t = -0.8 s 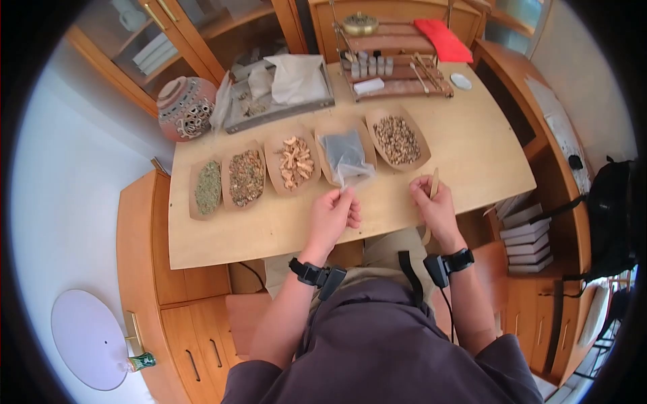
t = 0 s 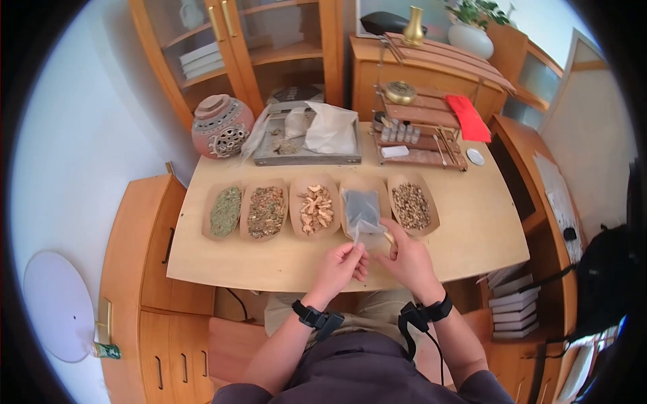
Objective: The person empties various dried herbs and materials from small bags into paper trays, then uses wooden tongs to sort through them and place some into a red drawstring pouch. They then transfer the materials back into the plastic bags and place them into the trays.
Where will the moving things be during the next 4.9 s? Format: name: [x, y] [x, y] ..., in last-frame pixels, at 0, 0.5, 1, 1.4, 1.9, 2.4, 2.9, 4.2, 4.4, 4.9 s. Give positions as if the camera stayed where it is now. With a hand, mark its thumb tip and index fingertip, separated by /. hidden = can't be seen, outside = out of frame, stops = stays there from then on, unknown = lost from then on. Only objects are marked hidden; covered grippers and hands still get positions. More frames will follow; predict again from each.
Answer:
translucent white bag: [363, 217] [359, 187] [356, 178] [351, 197] [342, 191] [348, 189] [355, 182] [425, 164] [428, 168] [448, 114]
flat wooden tool: [389, 238] [385, 181] [420, 149] [403, 170] [382, 170] [373, 170] [395, 158] [467, 197] [470, 198] hidden
bunch of black dried herb sticks: [361, 208] [353, 190] [345, 207] [332, 214] [331, 190] [348, 203] [355, 219] [365, 222] [358, 209] [356, 214]
left hand: [360, 245]/[366, 258] [357, 246]/[357, 233] [364, 255]/[363, 234] [339, 219]/[340, 200] [339, 205]/[330, 192] [341, 194]/[333, 173] [348, 191]/[333, 154] [365, 213]/[367, 209] [367, 236]/[369, 232] [363, 257]/[366, 252]
right hand: [381, 257]/[384, 226] [376, 184]/[382, 180] [377, 150]/[384, 150] [381, 183]/[384, 184] [357, 193]/[365, 159] [347, 185]/[354, 177] [369, 165]/[372, 166] [453, 167]/[453, 164] [451, 175]/[453, 169] [462, 137]/[462, 123]

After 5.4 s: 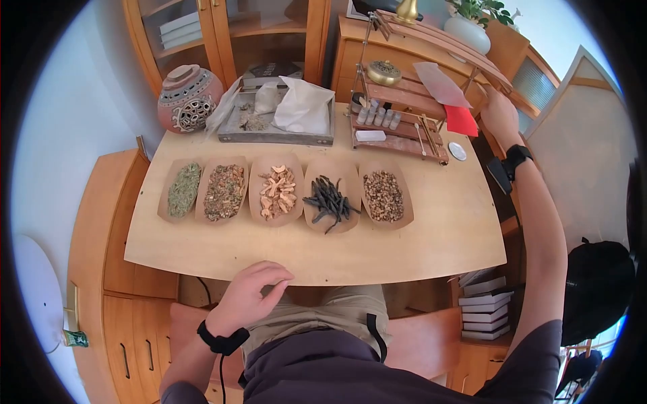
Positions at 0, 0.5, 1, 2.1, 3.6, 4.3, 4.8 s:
translucent white bag: [441, 84] [429, 76] [431, 84] [423, 90] stops
left hand: [285, 285]/[289, 278] [284, 254]/[285, 246] [285, 256]/[284, 253] stops
right hand: [479, 101]/[480, 87] [435, 80]/[436, 73] [449, 100]/[443, 91] [319, 196]/[321, 171] [333, 221]/[328, 217] [356, 206]/[351, 197] [330, 211]/[325, 199]

